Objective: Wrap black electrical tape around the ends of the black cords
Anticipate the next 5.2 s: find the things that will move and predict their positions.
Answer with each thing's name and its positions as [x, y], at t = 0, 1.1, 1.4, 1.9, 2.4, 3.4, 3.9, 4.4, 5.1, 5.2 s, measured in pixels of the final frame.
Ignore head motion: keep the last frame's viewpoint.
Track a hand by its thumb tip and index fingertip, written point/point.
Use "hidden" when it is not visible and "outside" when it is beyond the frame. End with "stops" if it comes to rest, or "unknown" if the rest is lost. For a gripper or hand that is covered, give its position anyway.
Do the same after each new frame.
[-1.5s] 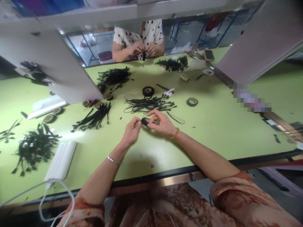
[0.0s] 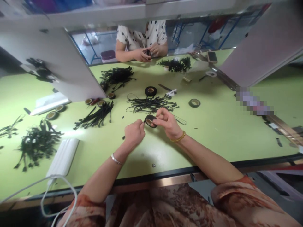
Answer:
black electrical tape roll: [151, 121] [154, 129] [153, 129] [152, 132] [147, 130] [150, 126] [150, 127] [150, 127] [144, 121] [143, 121]
black cord with connector: [143, 123] [147, 124] [147, 124] [147, 125] [143, 119] [145, 123] [111, 113] hidden hidden hidden
black cord with connector: [179, 119] [179, 119] [179, 119] [179, 119] [179, 119] [179, 119] [172, 112] [150, 121] [138, 116] [140, 116]
left hand: [143, 124]/[143, 128] [148, 124]/[144, 130] [146, 124]/[142, 131] [146, 125]/[142, 132] [143, 117]/[142, 125] [145, 123]/[143, 130] [126, 114]/[126, 111] [143, 126]/[148, 126] [140, 120]/[140, 118] [141, 122]/[141, 119]
right hand: [153, 121]/[158, 116] [147, 128]/[151, 129] [147, 128]/[150, 129] [146, 129]/[152, 131] [144, 126]/[146, 129] [152, 113]/[154, 119] [172, 113]/[173, 115] [155, 124]/[156, 126] [147, 126]/[148, 126] [147, 126]/[148, 127]

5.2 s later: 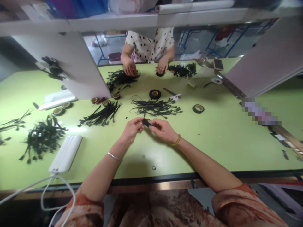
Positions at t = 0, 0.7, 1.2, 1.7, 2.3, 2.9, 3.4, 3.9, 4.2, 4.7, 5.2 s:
black electrical tape roll: [147, 123] [147, 123] [149, 122] [147, 120] [156, 123] [156, 124] [154, 123] [152, 124] [153, 124] [153, 127] [151, 126]
black cord with connector: [143, 118] [146, 119] [149, 120] [149, 120] [154, 128] [154, 131] [151, 129] [148, 127] [146, 121] [149, 122] [149, 121]
left hand: [145, 123]/[144, 120] [147, 122]/[143, 122] [147, 124]/[146, 122] [143, 123]/[144, 123] [150, 129]/[153, 131] [150, 130]/[153, 132] [151, 131]/[149, 126] [150, 130]/[146, 125] [145, 124]/[142, 121] [150, 123]/[144, 126] [148, 122]/[145, 127]
right hand: [150, 128]/[151, 129] [150, 127]/[152, 129] [149, 129]/[148, 128] [155, 124]/[150, 119] [180, 105]/[156, 117] [172, 122]/[155, 118] [152, 122]/[153, 117] [151, 124]/[158, 119] [153, 130]/[156, 124] [157, 130]/[154, 128] [156, 118]/[152, 118]

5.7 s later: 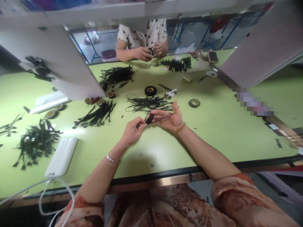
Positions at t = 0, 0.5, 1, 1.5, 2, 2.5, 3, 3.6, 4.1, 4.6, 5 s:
black electrical tape roll: [149, 118] [150, 118] [149, 122] [144, 124] [153, 127] [149, 123] [151, 120] [150, 122] [149, 121] [147, 122] [145, 120]
black cord with connector: [147, 123] [147, 125] [142, 122] [144, 119] [152, 127] [151, 128] [145, 123] [146, 120] [144, 122] [145, 120] [146, 119]
left hand: [146, 125]/[144, 126] [145, 127]/[143, 130] [142, 120]/[139, 125] [141, 118]/[139, 124] [151, 133]/[151, 135] [151, 131]/[151, 132] [146, 123]/[143, 128] [147, 121]/[144, 128] [143, 124]/[144, 126] [144, 123]/[142, 126] [142, 122]/[142, 125]
right hand: [174, 101]/[153, 113] [163, 110]/[157, 113] [151, 127]/[154, 121] [150, 122]/[152, 118] [149, 124]/[148, 126] [148, 123]/[152, 119] [151, 121]/[156, 115] [149, 126]/[152, 117] [148, 127]/[146, 111] [148, 127]/[147, 110] [159, 107]/[155, 108]

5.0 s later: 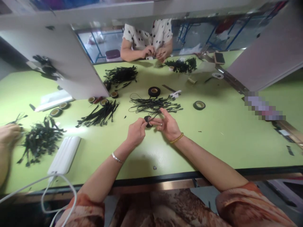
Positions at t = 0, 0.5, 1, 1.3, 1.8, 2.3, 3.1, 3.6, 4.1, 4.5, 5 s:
black electrical tape roll: [148, 121] [151, 122] [153, 120] [155, 119] [154, 126] [155, 131] [157, 119] [153, 123] [153, 127] [152, 124] [156, 123]
black cord with connector: [150, 120] [154, 125] [153, 127] [149, 126] [146, 125] [158, 127] [155, 128] [145, 121] [150, 123] [154, 126] [154, 130]
left hand: [145, 123]/[145, 126] [149, 129]/[149, 132] [149, 130]/[150, 132] [149, 128]/[149, 126] [147, 125]/[144, 126] [151, 131]/[150, 132] [152, 131]/[150, 133] [146, 119]/[144, 125] [149, 125]/[150, 127] [149, 129]/[149, 129] [153, 132]/[150, 133]
right hand: [162, 109]/[159, 109] [168, 105]/[150, 119] [168, 105]/[156, 116] [161, 118]/[159, 113] [156, 132]/[156, 126] [158, 118]/[158, 120] [156, 119]/[162, 113] [157, 129]/[155, 123] [159, 112]/[156, 115] [169, 103]/[154, 118] [157, 119]/[160, 114]

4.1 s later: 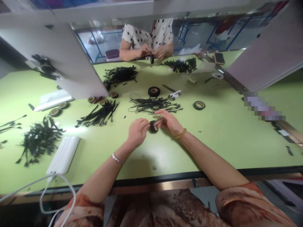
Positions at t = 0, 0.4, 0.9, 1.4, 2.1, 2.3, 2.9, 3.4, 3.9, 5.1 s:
black electrical tape roll: [153, 127] [152, 124] [156, 123] [153, 121] [150, 119] [150, 118] [154, 124] [156, 120] [153, 123] [152, 127]
black cord with connector: [150, 123] [154, 126] [154, 130] [144, 119] [149, 123] [150, 124] [154, 131] [150, 125] [145, 119] [151, 128]
left hand: [149, 125]/[150, 127] [149, 129]/[149, 129] [153, 132]/[150, 133] [144, 117]/[143, 124] [147, 125]/[147, 125] [147, 125]/[146, 127] [153, 132]/[151, 133] [149, 126]/[148, 133] [146, 120]/[143, 123] [152, 131]/[148, 134]
right hand: [159, 112]/[156, 115] [169, 103]/[154, 118] [157, 119]/[160, 114] unknown

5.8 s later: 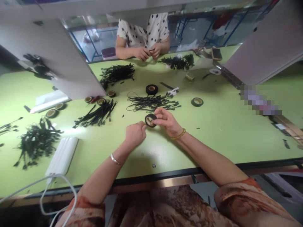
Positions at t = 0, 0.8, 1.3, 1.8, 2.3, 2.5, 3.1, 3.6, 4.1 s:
black cord with connector: [146, 125] [145, 118] [149, 124] [155, 128] [144, 119] [142, 121] [147, 122] [153, 127] [142, 120]
left hand: [144, 126]/[144, 130] [144, 119]/[142, 124] [147, 125]/[146, 129] [152, 130]/[151, 134] [144, 121]/[143, 125] [144, 118]/[141, 123] [147, 123]/[146, 129] [152, 128]/[150, 135] [143, 116]/[140, 125]
right hand: [153, 122]/[156, 115] [150, 129]/[150, 116] [156, 123]/[148, 113] [152, 121]/[157, 114] [154, 123]/[156, 117] [153, 125]/[156, 121] [153, 126]/[147, 116] [152, 119]/[158, 112] [151, 126]/[154, 118]

